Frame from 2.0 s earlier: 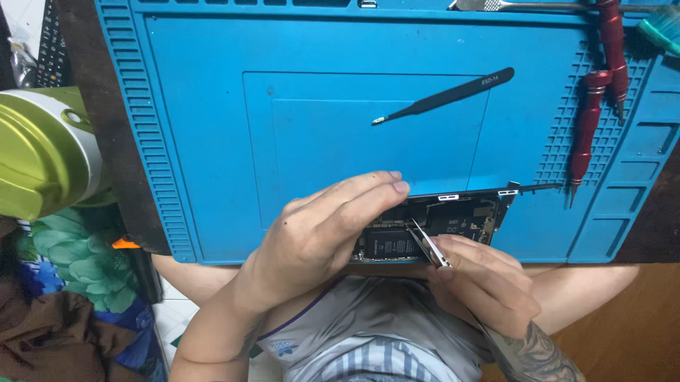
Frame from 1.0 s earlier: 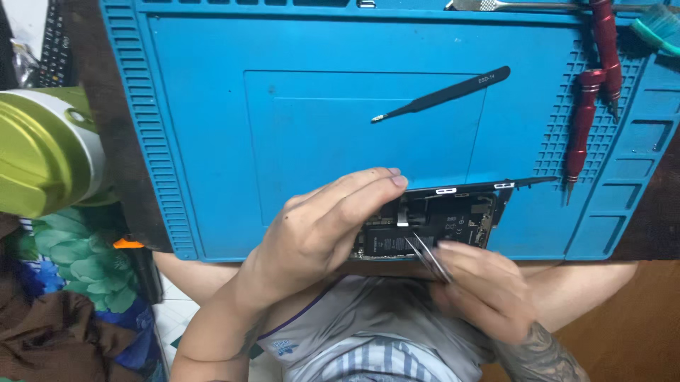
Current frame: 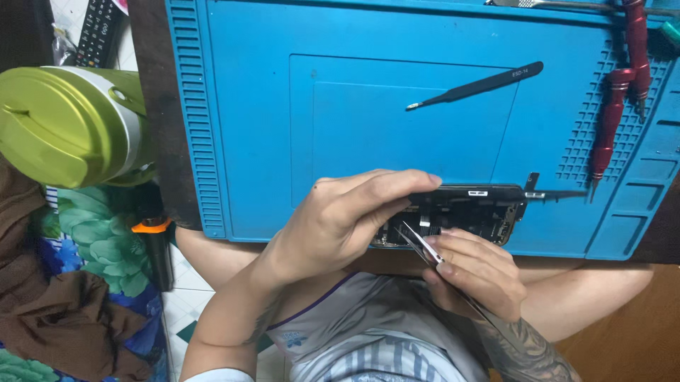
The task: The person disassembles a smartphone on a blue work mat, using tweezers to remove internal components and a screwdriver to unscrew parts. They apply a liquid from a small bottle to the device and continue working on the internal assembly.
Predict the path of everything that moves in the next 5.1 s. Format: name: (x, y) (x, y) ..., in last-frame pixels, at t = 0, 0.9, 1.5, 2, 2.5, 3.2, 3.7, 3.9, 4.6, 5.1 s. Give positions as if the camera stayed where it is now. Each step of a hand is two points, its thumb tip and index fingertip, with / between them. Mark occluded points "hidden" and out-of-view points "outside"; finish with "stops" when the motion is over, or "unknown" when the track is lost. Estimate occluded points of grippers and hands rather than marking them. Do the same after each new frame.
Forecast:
black phone display panel: (478, 195) (473, 176) (472, 170) (475, 170) (479, 179) (464, 172) stops
silver tweezers: (455, 284) (458, 283) (450, 279) (412, 257) (419, 256) (431, 254) (427, 241) (421, 243) (441, 245) (427, 247)
left hand: (405, 203)/(430, 183) (396, 193)/(409, 166) (398, 190)/(408, 163) (398, 191)/(410, 164) (403, 198)/(421, 178) (398, 191)/(416, 158) stops
right hand: (426, 274)/(439, 266) (419, 265)/(428, 258) (420, 254)/(420, 256) (395, 269)/(410, 273) (515, 319)/(526, 319) (410, 229)/(406, 214) (424, 228)/(408, 214) (425, 229)/(406, 215) (434, 229)/(433, 223) (416, 231)/(408, 214)

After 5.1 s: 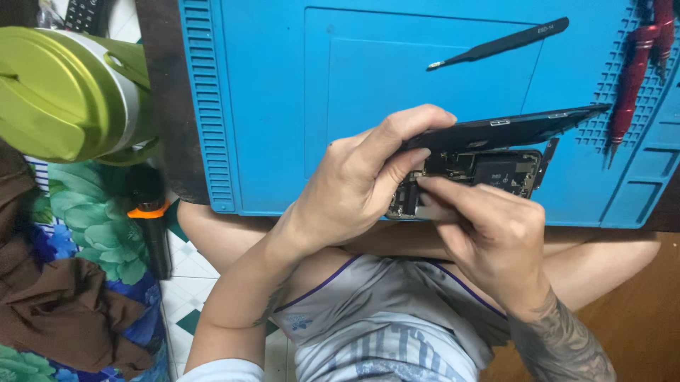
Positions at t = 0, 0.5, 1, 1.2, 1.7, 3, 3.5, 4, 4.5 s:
black phone display panel: (495, 132) (493, 129) (493, 130) (494, 131) (494, 130) (493, 131) (481, 130) (474, 83) outside
silver tweezers: (446, 215) (428, 203) (429, 200) (437, 207) (426, 198) (427, 203) (448, 211) (574, 197) (626, 187)
left hand: (422, 153)/(442, 120) (420, 150)/(442, 118) (420, 149)/(442, 116) (423, 151)/(444, 120) (420, 152)/(443, 117) (403, 186)/(449, 128) (388, 193)/(446, 126) (401, 130)/(407, 93) outside
right hand: (434, 200)/(425, 182) (437, 186)/(433, 184) (445, 184)/(433, 180) (422, 190)/(417, 177) (438, 182)/(423, 179) (422, 173)/(423, 175) (447, 188)/(437, 183) (584, 166)/(575, 160) (627, 181)/(629, 183)

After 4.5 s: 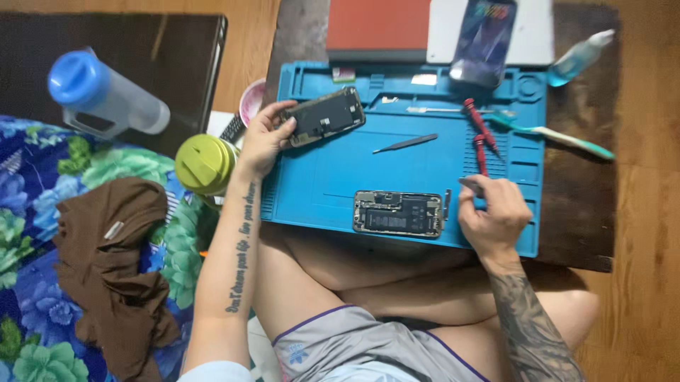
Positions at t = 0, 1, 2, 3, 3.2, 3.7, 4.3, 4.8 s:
black phone display panel: (321, 117) (327, 132) stops
opened phone body: (397, 213) (397, 213) (411, 202) (416, 186) stops
silver tweezers: (471, 186) (507, 191) (537, 205) (477, 190) (476, 201) (466, 174) (455, 145) (447, 143)
left hand: (295, 120)/(292, 102) (367, 190)/(359, 157) (421, 229)/(417, 180) (427, 201)/(423, 171) (428, 200)/(422, 171) (427, 198)/(424, 175) (428, 201)/(423, 173) (428, 204)/(423, 173)
right hand: (472, 184)/(468, 181) (488, 184)/(476, 179) (549, 210)/(533, 187) (454, 184)/(458, 184) (453, 194)/(456, 194) (455, 182)/(451, 185) (442, 154)/(439, 153) (437, 147)/(433, 146)

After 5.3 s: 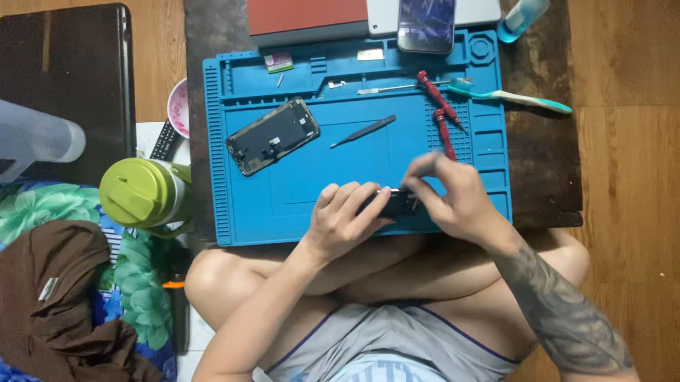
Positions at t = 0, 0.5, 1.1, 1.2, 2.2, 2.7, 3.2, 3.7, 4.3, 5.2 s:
silver tweezers: (416, 175) (393, 187) (407, 168) (407, 158) (399, 155) (407, 169) (406, 190) (401, 204) (408, 212) (430, 221)
left hand: (395, 219)/(391, 192) (394, 211)/(384, 187) (394, 214)/(386, 186) (394, 215)/(386, 187) (394, 216)/(383, 191) (391, 215)/(384, 189) (394, 212)/(385, 191) (395, 213)/(385, 192) (396, 215)/(385, 190) (390, 216)/(380, 222)
right hand: (408, 179)/(408, 175) (392, 188)/(387, 190) (395, 180)/(398, 174) (400, 173)/(398, 161) (386, 173)/(388, 175) (393, 183)/(394, 183) (394, 193)/(394, 196) (394, 202)/(393, 204) (391, 208)/(391, 211) (406, 215)/(404, 211)

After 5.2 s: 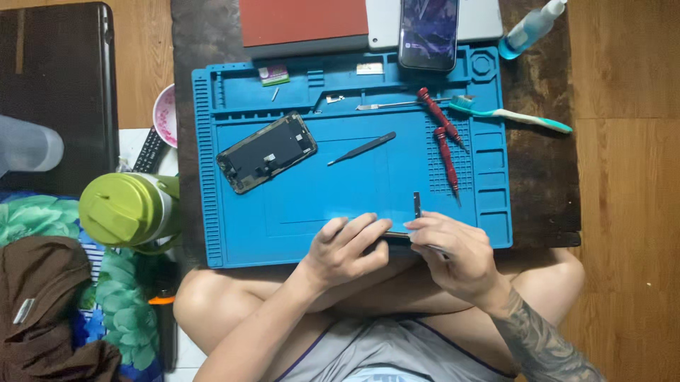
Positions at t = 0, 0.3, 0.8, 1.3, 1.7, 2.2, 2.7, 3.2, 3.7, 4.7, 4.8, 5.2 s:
opened phone body: (377, 236) (379, 236) (382, 224) (380, 215) (379, 217) (374, 227) (378, 226) (370, 217) (369, 242) (364, 218) stops
silver tweezers: (436, 249) (455, 261) (401, 183) stops
small dropper bottle of blue liquid: (529, 31) (529, 31) (529, 31) (529, 31) (529, 31) (529, 31) (529, 31) (520, 29) (414, 275) (439, 203) (435, 199) (435, 194)
small white bottle cap: (557, 6) (557, 6) (557, 6) (557, 6) (557, 6) (557, 6) (557, 6) (541, 4) (394, 284) (382, 230) (381, 224) (381, 213)
green and white toothbrush: (510, 115) (510, 115) (510, 115) (510, 115) (510, 115) (510, 115) (510, 115) (511, 107) (514, 101) stops
left hand: (392, 241)/(381, 247) (392, 238)/(384, 245) (396, 232)/(389, 227) (395, 227)/(386, 223) (390, 227)/(383, 232) (406, 239)/(385, 234) (402, 224)/(384, 208) (383, 201)/(377, 189) (389, 302)/(405, 251) (394, 236)/(376, 229) (396, 234)/(378, 226) (395, 229)/(375, 225)
right hand: (410, 243)/(409, 240) (431, 258)/(434, 258) (405, 185)/(402, 172) (414, 204)/(400, 206) (412, 206)/(400, 208) (408, 216)/(394, 213) (415, 209)/(395, 213) (501, 51)/(533, 30) (421, 294)/(410, 257) (430, 210)/(430, 186) (428, 208)/(426, 185) (431, 210)/(427, 180)

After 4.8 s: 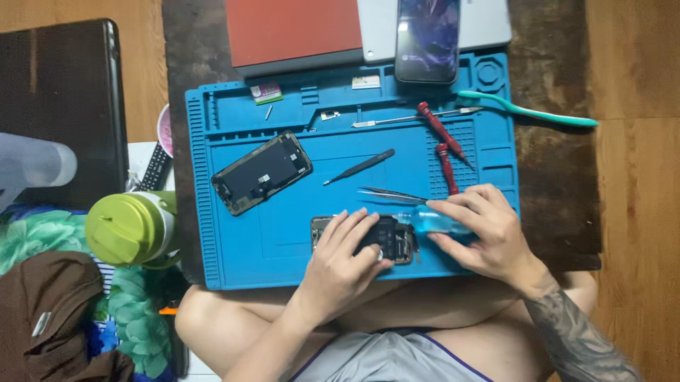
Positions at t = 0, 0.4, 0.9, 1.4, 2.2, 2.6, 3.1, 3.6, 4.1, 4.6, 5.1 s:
opened phone body: (361, 240) (363, 236) (363, 238) (363, 240) (360, 242) (359, 250) (363, 259) (368, 264) stops
small dropper bottle of blue liquid: (438, 222) (436, 215) (430, 215) (429, 217) (382, 292) (376, 291) (362, 319) (341, 341) (329, 336) stops
small white bottle cap: (377, 253) (375, 238) (376, 242) (375, 249) (291, 270) (298, 284) hidden hidden hidden hidden hidden
left hand: (395, 259)/(377, 250) (394, 254)/(373, 250) (391, 254)/(375, 253) (393, 256)/(374, 255) (318, 264)/(305, 256) (333, 279)/(313, 271) (328, 290)/(312, 243) (322, 284)/(316, 266) stops
right hand: (430, 230)/(428, 206) (433, 233)/(429, 201) (426, 234)/(422, 203) (427, 234)/(423, 204) (377, 297)/(386, 276) (376, 297)/(389, 276) (359, 329)/(371, 300) (347, 337)/(334, 330) (340, 330)/(322, 325) (346, 326)/(318, 325) (347, 328)/(316, 327)

